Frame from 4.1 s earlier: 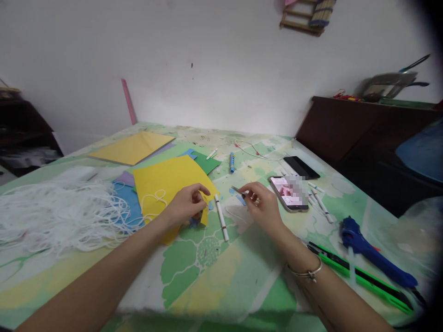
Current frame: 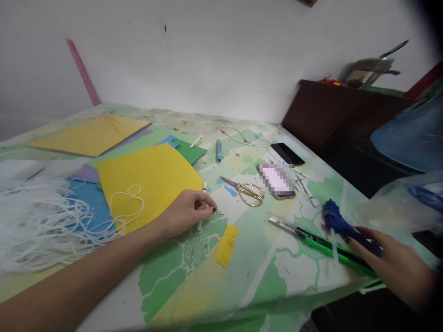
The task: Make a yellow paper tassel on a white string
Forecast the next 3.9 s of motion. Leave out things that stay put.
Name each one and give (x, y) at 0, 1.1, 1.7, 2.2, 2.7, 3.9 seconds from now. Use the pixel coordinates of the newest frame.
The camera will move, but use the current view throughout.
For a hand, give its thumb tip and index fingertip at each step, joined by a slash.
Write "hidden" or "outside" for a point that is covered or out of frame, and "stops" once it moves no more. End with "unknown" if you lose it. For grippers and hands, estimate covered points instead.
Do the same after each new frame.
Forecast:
blue hot glue gun: (345, 226) (306, 284) (278, 280) stops
short white string: (218, 211) (213, 235) (210, 240) stops
left hand: (214, 210)/(216, 213) (206, 232)/(214, 235) (205, 237)/(211, 241) (206, 242)/(210, 246) stops
right hand: (350, 239)/(355, 232) (282, 306)/(272, 290) (256, 289)/(258, 304) (254, 285)/(272, 327) (255, 286)/(271, 323) (256, 288)/(263, 311)

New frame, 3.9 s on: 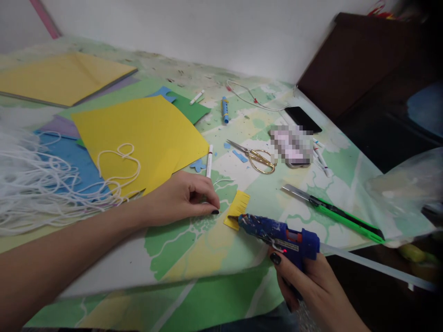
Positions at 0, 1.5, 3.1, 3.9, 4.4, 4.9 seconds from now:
blue hot glue gun: (284, 239) (285, 245) hidden (355, 199) stops
short white string: (221, 207) (224, 207) (232, 206) (228, 205) (228, 205) (226, 224)
left hand: (216, 208)/(218, 212) (217, 204)/(218, 209) (231, 218)/(235, 230) (226, 215)/(229, 228) (225, 214)/(227, 227) (227, 214)/(225, 226)
right hand: (271, 251)/(274, 269) (270, 256)/(273, 280) unknown

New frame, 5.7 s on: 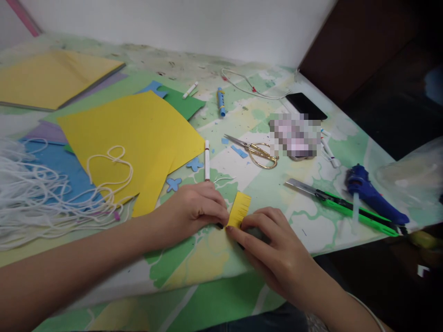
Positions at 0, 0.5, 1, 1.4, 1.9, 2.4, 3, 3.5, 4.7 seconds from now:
small fringed yellow paper strip: (239, 211) (239, 211) (239, 211) (238, 211) (239, 211) (239, 210) (241, 212) (230, 213) (258, 203)
short white string: (226, 226) (226, 225) (225, 224) (226, 224) (227, 225) (227, 222) (225, 225) (216, 216) (230, 197)
left hand: (227, 214)/(224, 228) (225, 214)/(225, 226) (225, 214)/(228, 225) (224, 213)/(227, 224) (224, 214)/(227, 225) (220, 219)/(227, 227) (217, 241)/(230, 237) (209, 227)/(225, 231) (245, 221)/(241, 214)
right hand: (246, 244)/(229, 232) (247, 241)/(229, 231) (242, 243)/(227, 230) (240, 247)/(227, 232) (247, 247)/(230, 232) (242, 247)/(228, 229) (258, 254)/(240, 238) (354, 217)/(345, 198) (267, 229)/(256, 206)

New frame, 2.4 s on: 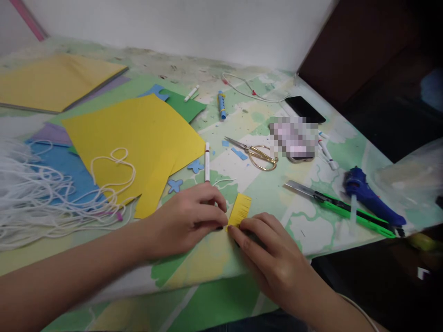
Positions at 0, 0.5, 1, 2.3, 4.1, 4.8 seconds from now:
small fringed yellow paper strip: (239, 211) (241, 213) (231, 214) (258, 204) (263, 208) (285, 220)
blue hot glue gun: (366, 193) (366, 193) (366, 193) (366, 193) (420, 232) (350, 250)
short white string: (228, 223) (226, 225) (216, 216) (231, 199) (232, 212) (239, 225)
left hand: (221, 219)/(227, 227) (218, 241)/(230, 237) (209, 227)/(226, 232) (245, 221)/(241, 214) (237, 225)/(243, 229) (238, 231)/(253, 239)
right hand: (242, 247)/(228, 230) (258, 254)/(240, 238) (351, 219)/(343, 200) (267, 229)/(256, 207) (383, 259)/(350, 252) (336, 278)/(313, 282)

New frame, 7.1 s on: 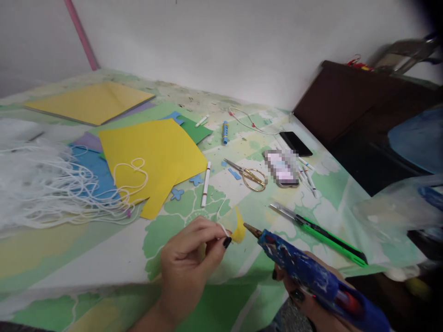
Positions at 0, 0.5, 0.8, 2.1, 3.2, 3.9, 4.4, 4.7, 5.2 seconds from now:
small fringed yellow paper strip: (239, 229) (226, 223) (222, 217) (222, 181) (227, 189) (221, 189) stops
blue hot glue gun: hidden (347, 207) (337, 209) stops
short white string: (223, 226) (217, 214) (213, 209) (210, 176) (214, 181) stops
left hand: (223, 239)/(231, 242) (216, 224)/(215, 222) (212, 218)/(210, 217) (210, 180)/(210, 181) (212, 186)/(213, 188) stops

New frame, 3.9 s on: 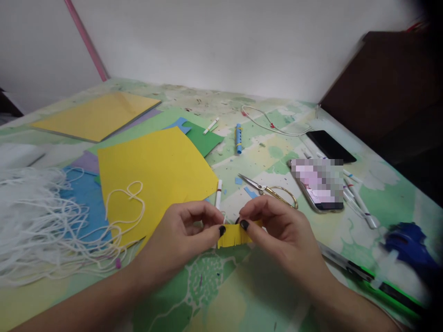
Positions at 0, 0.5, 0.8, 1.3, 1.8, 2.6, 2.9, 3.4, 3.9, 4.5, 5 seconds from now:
small fringed yellow paper strip: (237, 234) (236, 237) (235, 238) (236, 236) (239, 231) (236, 233) (246, 219) (289, 171) (243, 125) (241, 234) (245, 236)
short white string: (224, 219) (224, 219) (224, 219) (225, 220) (222, 213) (222, 215) (221, 215) hidden hidden (236, 211) (235, 222)
left hand: (226, 229)/(224, 226) (225, 231)/(223, 228) (224, 232)/(223, 230) (226, 229)/(224, 231) (215, 215)/(222, 222) (221, 223)/(222, 226) (215, 211)/(222, 212) (209, 207)/(204, 232) (202, 198)/(205, 200) (234, 224)/(237, 227) (233, 237)/(229, 238)
right hand: (244, 224)/(243, 220) (245, 225)/(243, 221) (243, 226)/(242, 222) (245, 226)/(244, 221) (246, 221)/(245, 216) (244, 223)/(242, 217) (252, 209)/(255, 204) (301, 156)/(306, 147) (264, 99)/(265, 78) (249, 211)/(239, 207) (248, 212)/(235, 203)

